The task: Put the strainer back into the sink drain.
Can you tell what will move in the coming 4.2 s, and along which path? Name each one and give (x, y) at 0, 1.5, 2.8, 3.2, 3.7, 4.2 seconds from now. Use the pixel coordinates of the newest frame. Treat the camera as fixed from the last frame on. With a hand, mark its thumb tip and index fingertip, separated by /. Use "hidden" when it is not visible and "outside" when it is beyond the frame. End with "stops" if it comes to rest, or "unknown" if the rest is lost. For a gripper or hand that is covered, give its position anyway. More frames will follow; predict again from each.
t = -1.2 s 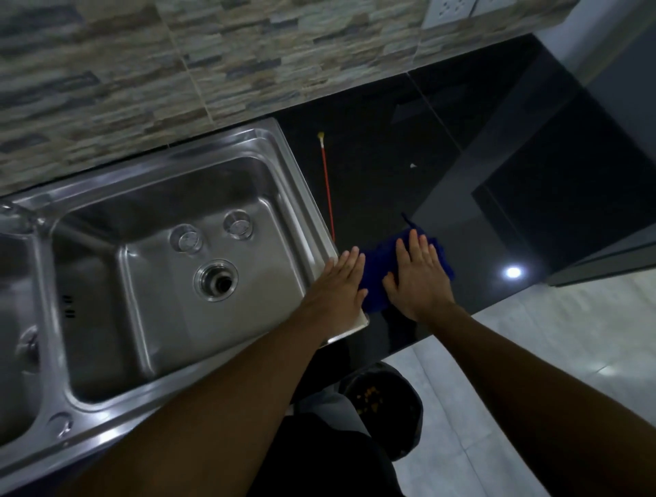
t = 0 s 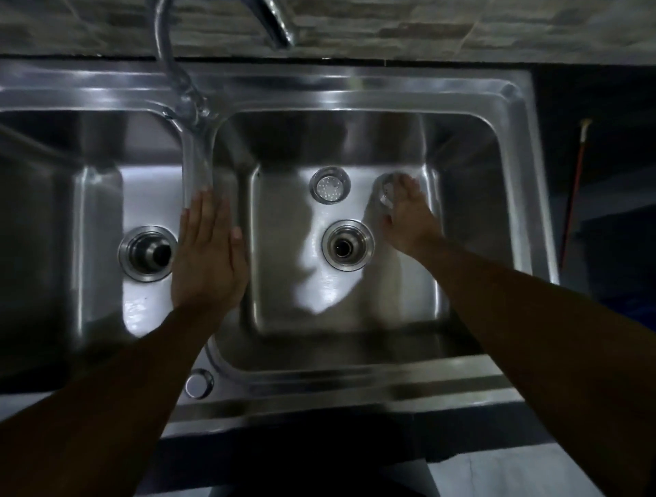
round metal sink strainer: (391, 192) (345, 245) (356, 242) stops
round metal sink strainer: (329, 185) (329, 185) (202, 209) (119, 246) (127, 257) (106, 265)
left hand: (231, 229)/(219, 197) (230, 227)/(220, 196) (69, 255)/(78, 215) outside outside outside
right hand: (388, 214)/(398, 178) (340, 256)/(351, 225) (176, 236)/(207, 174) (110, 271)/(121, 215) (130, 274)/(126, 233) (121, 281)/(118, 239)

